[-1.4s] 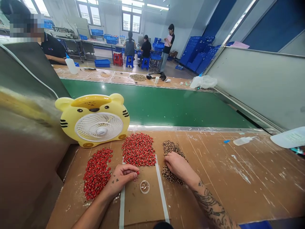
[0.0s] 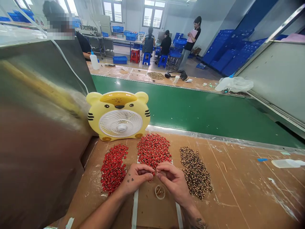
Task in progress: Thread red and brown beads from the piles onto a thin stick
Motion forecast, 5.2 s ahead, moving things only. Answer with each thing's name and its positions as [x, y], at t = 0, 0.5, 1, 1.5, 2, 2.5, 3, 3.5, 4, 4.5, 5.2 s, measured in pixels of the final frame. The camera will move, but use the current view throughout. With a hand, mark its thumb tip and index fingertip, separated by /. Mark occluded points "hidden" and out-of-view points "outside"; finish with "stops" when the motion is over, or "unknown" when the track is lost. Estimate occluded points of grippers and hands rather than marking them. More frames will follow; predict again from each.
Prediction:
thin wooden stick: [160, 191] [160, 191] [160, 191] [160, 191] [160, 191] [160, 190] [160, 192] [160, 191] [162, 177] [161, 176] [160, 191]
left hand: [155, 176]/[155, 173] [154, 176]/[153, 173] [151, 175]/[152, 174] [136, 153]/[139, 152] [130, 150]/[135, 149] [123, 166]/[127, 169] [140, 168]/[144, 171] [153, 174]/[153, 172] [154, 176]/[155, 174] [155, 177]/[155, 175] [153, 174]/[153, 172]
right hand: [158, 174]/[156, 171] [157, 176]/[152, 173] [155, 174]/[152, 175] [171, 175]/[169, 171] [175, 190]/[171, 189] [162, 187]/[162, 193] [165, 193]/[166, 199] [165, 189]/[166, 198] [171, 177]/[169, 184] [168, 177]/[167, 183] [187, 172]/[184, 173]

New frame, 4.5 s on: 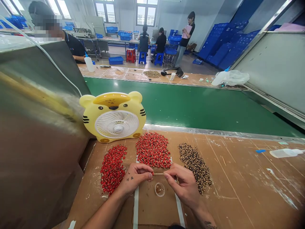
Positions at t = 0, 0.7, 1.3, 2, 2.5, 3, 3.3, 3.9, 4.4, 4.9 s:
thin wooden stick: [159, 174] [159, 189] stops
brown bead: hidden hidden [182, 165] [153, 173] hidden hidden hidden hidden hidden hidden
left hand: [153, 176]/[153, 173] [152, 173]/[151, 170] [151, 172]/[152, 171] [153, 175]/[152, 172] [152, 173]/[153, 172] [152, 174]/[153, 173] [147, 163]/[148, 160] [132, 171]/[137, 171] [133, 180]/[136, 185] [136, 174]/[140, 177]
right hand: [166, 174]/[165, 180] [185, 168]/[182, 169] [183, 165]/[182, 168] [154, 174]/[154, 177] [154, 173]/[152, 174] [153, 173]/[152, 174] [162, 170]/[159, 167] [167, 185]/[165, 183] [162, 185]/[162, 189] [164, 189]/[164, 195]

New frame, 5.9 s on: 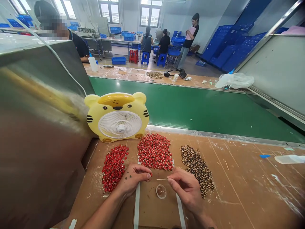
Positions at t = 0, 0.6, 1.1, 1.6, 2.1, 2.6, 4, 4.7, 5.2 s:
thin wooden stick: [163, 179] [158, 178] [164, 186] [161, 191] stops
right hand: [169, 178]/[169, 185] [164, 177]/[163, 183] [167, 184]/[168, 190] [185, 173]/[182, 174] [184, 172]/[181, 174] [183, 171]/[181, 175] [153, 177]/[153, 180] [154, 178]/[151, 181] [151, 175]/[149, 177]

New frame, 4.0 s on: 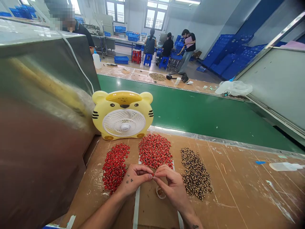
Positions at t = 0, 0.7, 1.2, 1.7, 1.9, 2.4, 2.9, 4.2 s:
red bead: hidden hidden hidden hidden hidden hidden [142, 169] [153, 177]
left hand: [153, 177]/[153, 175] [154, 177]/[153, 175] [152, 173]/[151, 171] [148, 162]/[152, 159] [141, 161]/[144, 161] [136, 179]/[136, 186] [142, 169]/[143, 171] [153, 178]/[152, 174]
right hand: [155, 177]/[155, 180] [156, 178]/[153, 180] [153, 175]/[150, 176] [172, 182]/[169, 181] [172, 186]/[169, 184] [164, 188]/[165, 193] [163, 191]/[163, 196] [167, 190]/[167, 197]

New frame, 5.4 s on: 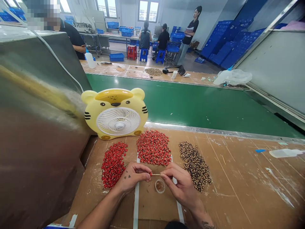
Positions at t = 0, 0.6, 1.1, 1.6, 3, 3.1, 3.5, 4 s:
thin wooden stick: [157, 175] [159, 175] [159, 186] stops
right hand: [164, 174]/[162, 180] [167, 175]/[167, 181] [184, 167]/[182, 169] [179, 170]/[177, 173] [155, 175]/[153, 177] stops

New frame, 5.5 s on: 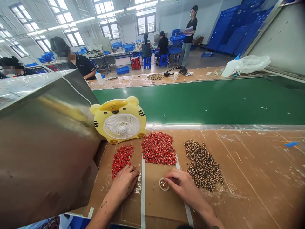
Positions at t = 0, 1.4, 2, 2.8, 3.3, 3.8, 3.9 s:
thin wooden stick: [164, 183] [163, 183] [159, 171] [158, 171] [162, 171] [161, 182] [161, 182]
right hand: [165, 179]/[166, 184] [164, 181]/[170, 189] [164, 169]/[166, 175] [163, 170]/[164, 176] [167, 170]/[170, 177] [187, 169]/[184, 171] [188, 172]/[185, 173]

